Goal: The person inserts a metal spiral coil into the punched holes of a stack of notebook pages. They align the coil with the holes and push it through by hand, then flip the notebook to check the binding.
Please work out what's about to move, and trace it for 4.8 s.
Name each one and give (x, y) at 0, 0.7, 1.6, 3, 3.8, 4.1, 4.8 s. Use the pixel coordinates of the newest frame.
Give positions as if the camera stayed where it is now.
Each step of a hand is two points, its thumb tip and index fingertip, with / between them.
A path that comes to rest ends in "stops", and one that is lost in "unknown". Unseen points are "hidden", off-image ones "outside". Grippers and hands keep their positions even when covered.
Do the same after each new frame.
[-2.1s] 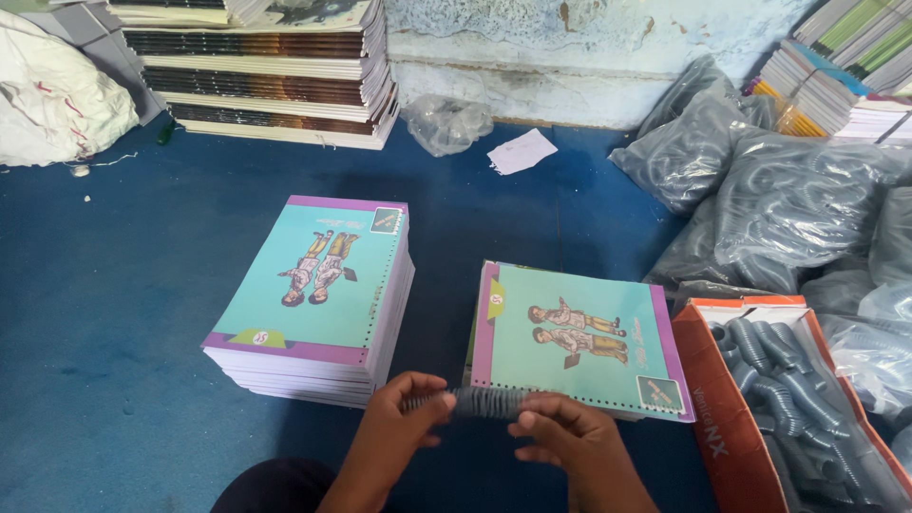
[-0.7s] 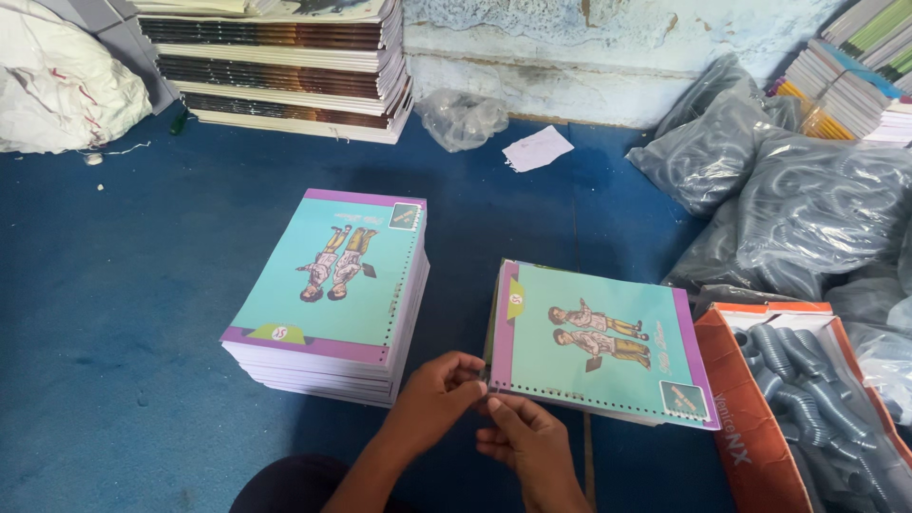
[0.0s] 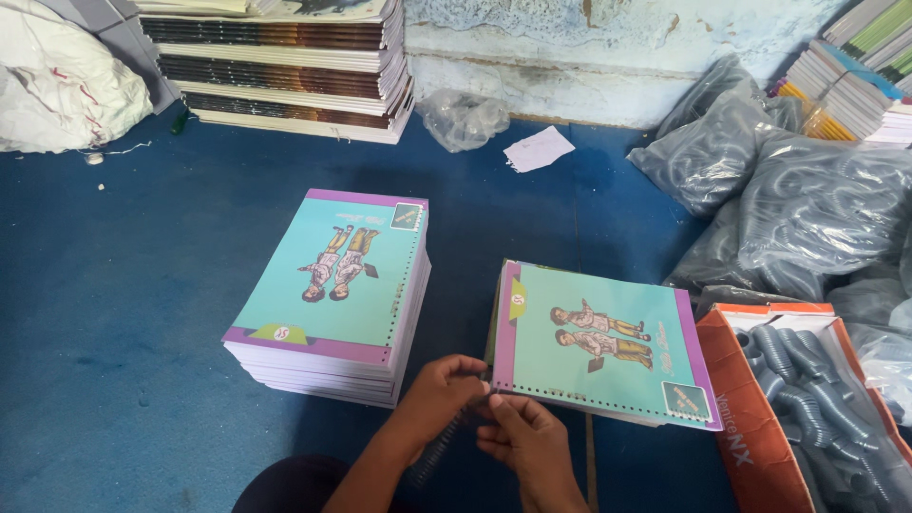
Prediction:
dark gray spiral coil: (445, 435) (449, 428) (461, 413) (468, 411) (471, 409) stops
left hand: (484, 383)/(485, 370) (486, 380)/(490, 373) (494, 371)/(495, 382) (497, 372)/(496, 393) (494, 372)/(498, 392) (497, 371)/(500, 395) (480, 377)/(482, 401)

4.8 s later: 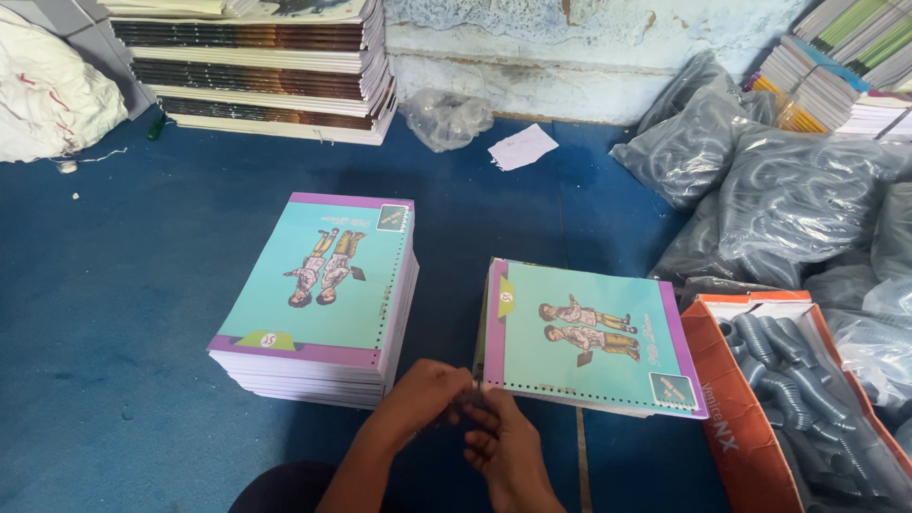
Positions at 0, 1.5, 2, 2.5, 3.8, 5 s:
left hand: (467, 377)/(470, 400) (472, 369)/(475, 391) (489, 371)/(487, 392) (487, 381)/(485, 385) (485, 383)/(477, 399) (489, 367)/(495, 387)

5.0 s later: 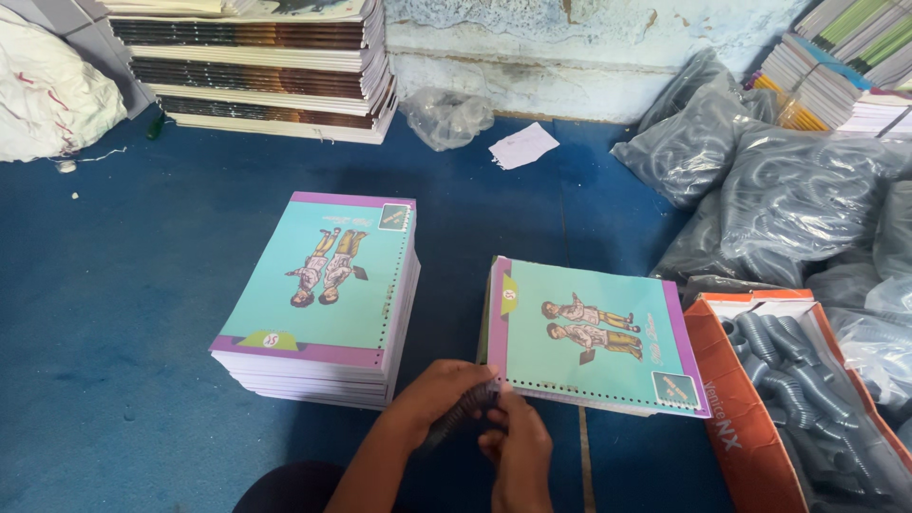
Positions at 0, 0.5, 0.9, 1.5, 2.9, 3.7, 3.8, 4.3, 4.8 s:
dark gray spiral coil: (456, 415) (462, 409) (463, 407) (461, 407) (454, 401) (460, 400) (459, 404) stops
left hand: (492, 367)/(499, 387) (494, 369)/(500, 386) (496, 369)/(501, 385) (496, 367)/(498, 388) (481, 365)/(477, 385) (495, 370)/(487, 382) stops
right hand: (509, 389)/(494, 399) (498, 394)/(485, 398) (501, 390)/(487, 401) (501, 385)/(488, 399) (493, 397)/(482, 402) (513, 392)/(510, 414) (512, 386)/(508, 405) (507, 389)/(501, 411) (523, 400)/(512, 408)

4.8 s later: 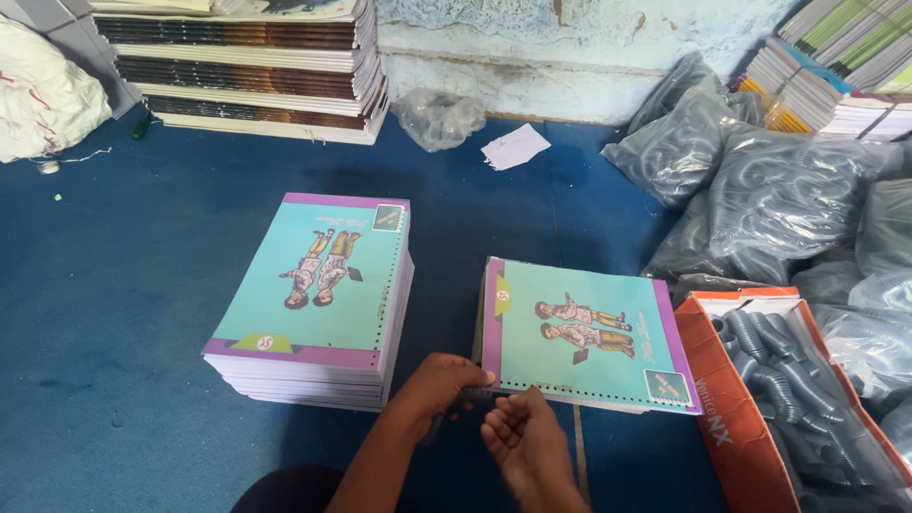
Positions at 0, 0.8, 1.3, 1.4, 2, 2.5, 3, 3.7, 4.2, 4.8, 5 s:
dark gray spiral coil: (459, 403) (458, 406) (456, 403) (456, 403) (447, 402) (447, 399) (446, 403) (464, 386) (470, 402) stops
left hand: (490, 374)/(485, 385) (487, 375)/(485, 386) (488, 371)/(485, 386) (490, 368)/(485, 384) (478, 379)/(471, 379) (477, 372)/(469, 382) (480, 384)/(477, 388) (482, 399)/(478, 382) (485, 393)/(477, 386) (487, 359)/(489, 379) (483, 363)/(491, 379)
right hand: (516, 397)/(504, 405) (512, 391)/(498, 401) (488, 406)/(488, 402) (488, 406)/(485, 401) (494, 394)/(487, 398) (502, 389)/(492, 397) (502, 373)/(490, 398) (507, 369)/(483, 401) (502, 374)/(486, 392) (505, 370)/(485, 395) (505, 367)/(488, 400)

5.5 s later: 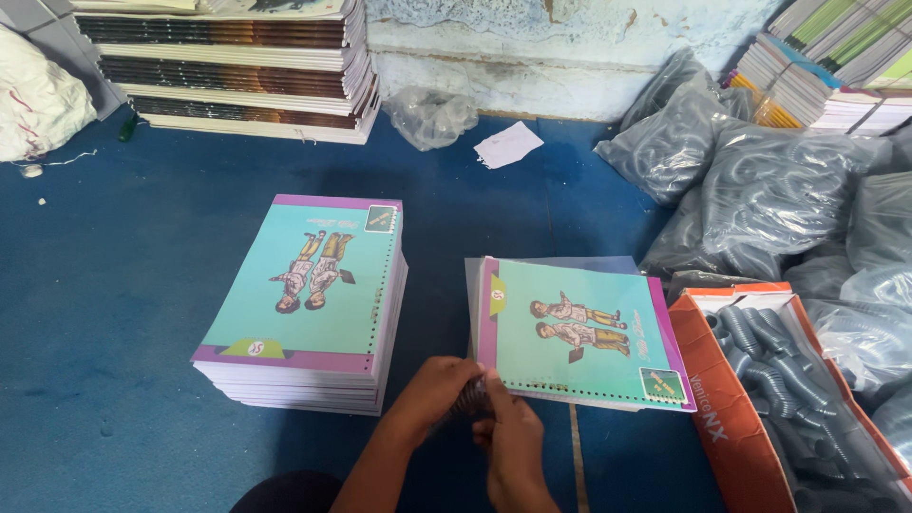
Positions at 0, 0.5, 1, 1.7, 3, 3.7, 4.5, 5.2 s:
dark gray spiral coil: (469, 399) hidden hidden hidden (463, 420) (459, 429) (464, 423) (436, 417)
punched notebook with teal and purple cover: (580, 331) (579, 331) (578, 330) (579, 331) (582, 334) (582, 332) (580, 333) (563, 340)
left hand: (477, 363)/(485, 385) (476, 355)/(459, 327) (479, 350)/(472, 319) (485, 372)/(469, 363) (497, 384)/(494, 394) (505, 386)/(504, 399) (496, 369)/(499, 384) (472, 363)/(474, 383)
right hand: (495, 376)/(484, 399) (491, 376)/(483, 396) (490, 376)/(480, 393) (496, 377)/(483, 396) (517, 383)/(511, 396) (515, 383)/(509, 395) (518, 378)/(510, 390) (628, 395)/(593, 419)

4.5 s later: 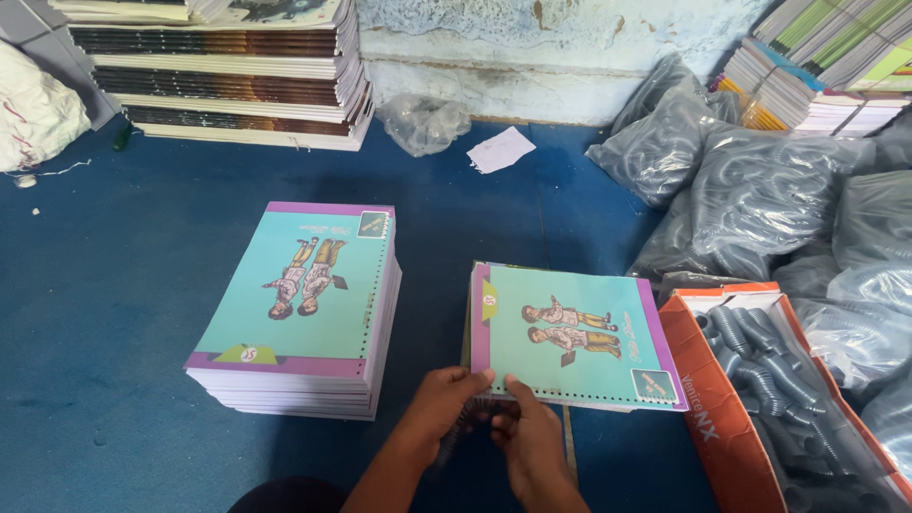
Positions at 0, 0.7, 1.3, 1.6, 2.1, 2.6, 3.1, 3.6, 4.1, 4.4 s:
dark gray spiral coil: (457, 426) (430, 421) (427, 402) (422, 393) hidden hidden hidden (446, 368) (468, 397) (463, 403)
punched notebook with teal and purple cover: (573, 335) (556, 342) (553, 343) (554, 340) (560, 269) (561, 284) (559, 272) (570, 295) (574, 326) (572, 329)
left hand: (489, 371)/(492, 387) (465, 366)/(467, 385) (457, 346)/(458, 356) (464, 338)/(464, 348) (467, 285)/(467, 270) (461, 306)/(456, 283) (471, 288)/(465, 275) (491, 300)/(491, 304) (501, 334)/(494, 334) (502, 334)/(494, 336)
right hand: (512, 380)/(504, 392) (622, 396)/(588, 421) (662, 371)/(648, 388) (630, 362)/(623, 375) (628, 306)/(621, 298) (622, 316)/(620, 299) (612, 306)/(615, 296) (643, 308)/(630, 317) (639, 339)/(637, 346) (635, 338)/(640, 343)

